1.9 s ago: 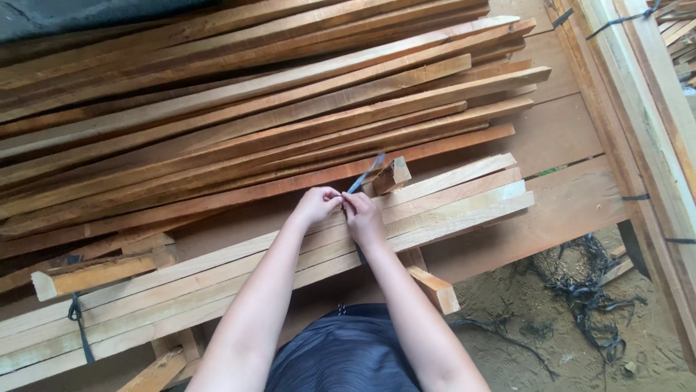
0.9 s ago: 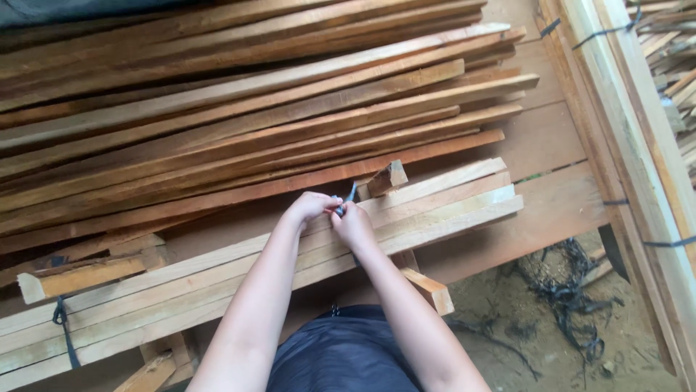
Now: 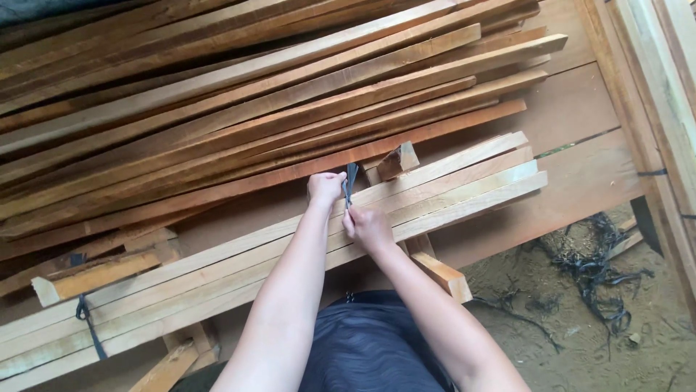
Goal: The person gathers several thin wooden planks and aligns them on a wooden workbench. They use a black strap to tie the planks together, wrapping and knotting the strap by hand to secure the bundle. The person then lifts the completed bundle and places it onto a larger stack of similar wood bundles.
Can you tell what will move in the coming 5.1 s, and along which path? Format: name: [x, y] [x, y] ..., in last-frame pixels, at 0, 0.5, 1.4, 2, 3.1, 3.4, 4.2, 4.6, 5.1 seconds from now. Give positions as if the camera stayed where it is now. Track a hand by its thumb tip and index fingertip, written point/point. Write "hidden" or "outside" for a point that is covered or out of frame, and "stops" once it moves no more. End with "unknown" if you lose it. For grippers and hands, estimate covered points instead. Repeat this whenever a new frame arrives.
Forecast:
bundle of pale wooden planks: [245, 264] [245, 264] [245, 264] [245, 264] [245, 264] [223, 262] [228, 255] [260, 264] [267, 282]
black tying strap: [349, 194] [362, 200] [366, 208] [429, 244] stops
left hand: [348, 176]/[344, 181] [359, 170]/[359, 172] [355, 198]/[358, 197] [313, 272]/[297, 239] [313, 269]/[296, 247] [218, 297]/[225, 298] [249, 278]/[251, 266] [276, 281]/[272, 268] [298, 320]/[303, 315]
right hand: [347, 214]/[354, 222] [355, 187]/[357, 187] [353, 168]/[353, 180] [339, 227]/[354, 195] [334, 230]/[348, 195] [257, 237]/[259, 215] [222, 262]/[238, 225] [270, 277]/[266, 240] [281, 301]/[269, 259]

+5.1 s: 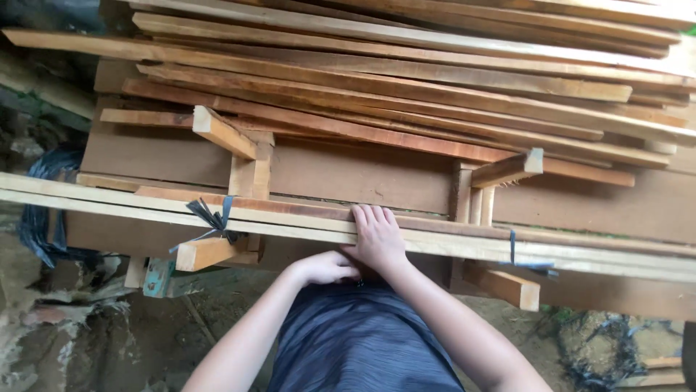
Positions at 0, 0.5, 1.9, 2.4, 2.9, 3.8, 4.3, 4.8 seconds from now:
bundle of pale wooden planks: [346, 226] [348, 225] [347, 236] [343, 229] [348, 230] [345, 233] [341, 239] [343, 210]
left hand: [356, 274]/[358, 273] [422, 208]/[404, 214] [410, 243]/[412, 218] [335, 246]/[337, 212] [334, 244]/[341, 215] [324, 236]/[336, 250] [332, 246]/[337, 256] [327, 212]/[333, 229]
right hand: [347, 251]/[354, 208] [417, 250]/[409, 254] [412, 269]/[410, 264] [369, 256]/[380, 216] [372, 252]/[382, 217] [345, 206]/[366, 213] [338, 204]/[351, 226] [333, 177]/[364, 190]

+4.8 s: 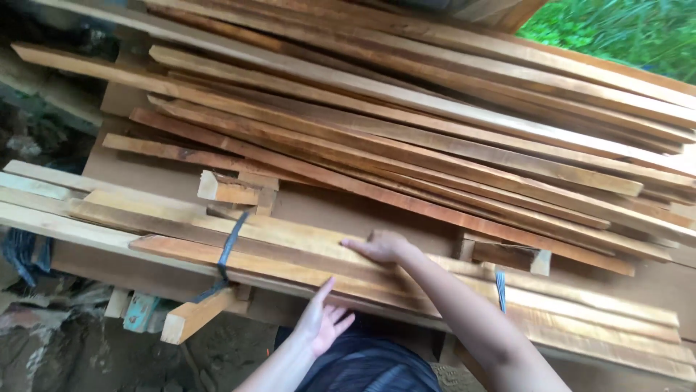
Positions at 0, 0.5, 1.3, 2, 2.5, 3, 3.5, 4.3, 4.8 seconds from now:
bundle of pale wooden planks: [348, 274] [357, 269] [357, 266] [356, 264] [353, 272] [357, 267] [355, 270] [344, 265] [341, 294]
left hand: [332, 281]/[335, 289] [338, 265]/[337, 276] [411, 302]/[404, 244] [410, 292]/[406, 243] [408, 285]/[404, 249] [346, 284]/[357, 301] [281, 265]/[297, 276] [260, 267]/[282, 271] [258, 291]/[294, 285]
right hand: [344, 243]/[373, 253] [355, 239]/[371, 242] [470, 296]/[445, 286] [479, 302]/[451, 293] [478, 297]/[446, 303] [405, 307]/[406, 301] [354, 250]/[383, 255] [346, 261]/[371, 249] [344, 324]/[365, 286]

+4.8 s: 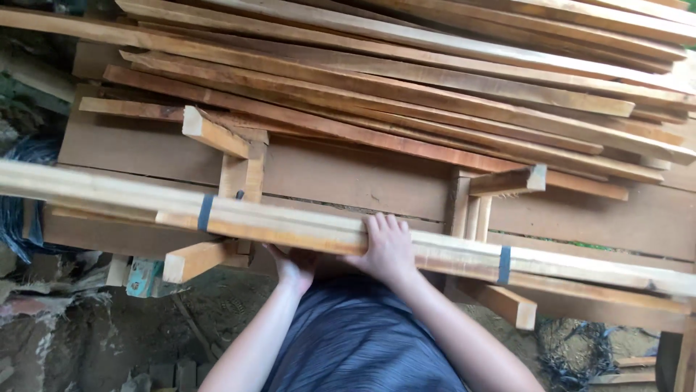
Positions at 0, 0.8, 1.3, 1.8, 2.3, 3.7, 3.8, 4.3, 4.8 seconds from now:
bundle of pale wooden planks: [343, 236] [348, 236] [355, 243] [348, 238] [342, 239] [356, 243] stops
left hand: [259, 239]/[295, 236] [452, 237]/[433, 227] [459, 254]/[424, 242] [403, 267]/[419, 232] [397, 270]/[413, 224] [305, 254]/[309, 220] [306, 253]/[312, 220] [308, 253]/[309, 226] [311, 262]/[307, 224]
right hand: [348, 261]/[366, 222] [442, 272]/[431, 275] [479, 245]/[448, 243] [468, 240]/[450, 245] [401, 284]/[407, 272] [358, 274]/[376, 233] [355, 272]/[376, 232] [354, 271]/[374, 233] [413, 282]/[423, 240]

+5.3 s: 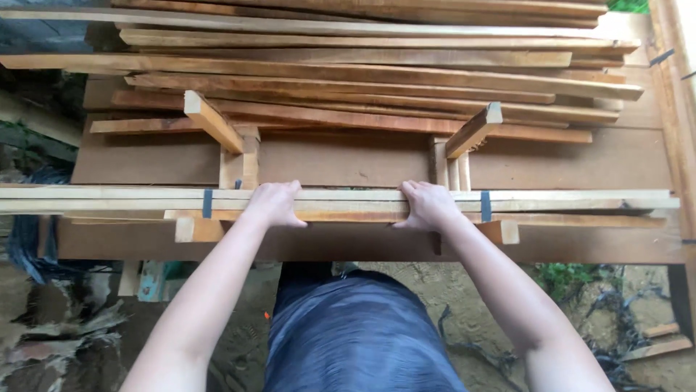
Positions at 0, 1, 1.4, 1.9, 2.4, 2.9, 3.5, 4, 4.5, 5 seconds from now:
bundle of pale wooden planks: [339, 205] [339, 198] [336, 206] [329, 206] [333, 184] [331, 178] [331, 178] [331, 178] [338, 184] [335, 191]
left hand: [305, 227]/[293, 195] [305, 220]/[299, 187] [318, 234]/[315, 240] [307, 207]/[321, 227] [305, 204]/[316, 207] [319, 197]/[315, 224] [294, 151]/[288, 160] [313, 160]/[307, 152] [359, 143]/[347, 159] [363, 152]/[354, 162]
right hand: [396, 228]/[404, 193] [377, 204]/[399, 200] [353, 176]/[366, 192] [344, 178]/[360, 198] [336, 163]/[368, 173] [350, 156]/[356, 150] [356, 149]/[365, 154] [437, 191]/[422, 221] [471, 190]/[450, 201] [474, 170]/[447, 195]

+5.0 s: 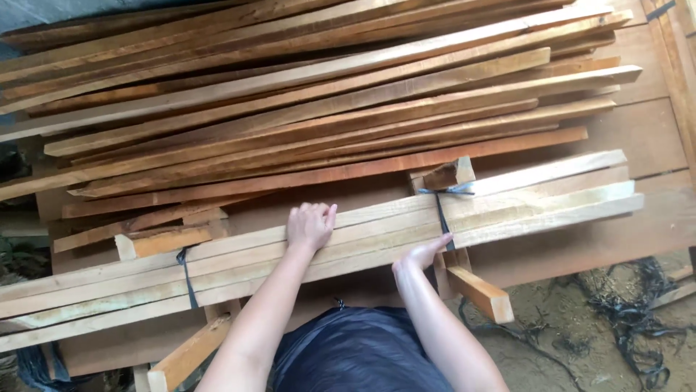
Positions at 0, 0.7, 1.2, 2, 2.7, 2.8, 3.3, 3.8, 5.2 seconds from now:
bundle of pale wooden planks: [315, 246] [319, 237] [319, 237] [319, 237] [309, 258] [307, 258] [292, 256] [292, 256] [327, 356]
left hand: [334, 209]/[327, 216] [331, 283]/[323, 243] [340, 272]/[324, 238] [104, 322]/[129, 341] [141, 295]/[165, 294] [145, 295]/[166, 296] [143, 303]/[163, 299] [246, 309]/[266, 301] outside/[273, 389]
right hand: [453, 222]/[432, 236] [346, 253]/[362, 217] [344, 250]/[357, 215] [137, 301]/[133, 263] [100, 299]/[152, 263] [98, 299]/[149, 264] [139, 302]/[136, 282] [311, 242]/[330, 211] [409, 367]/[426, 289]

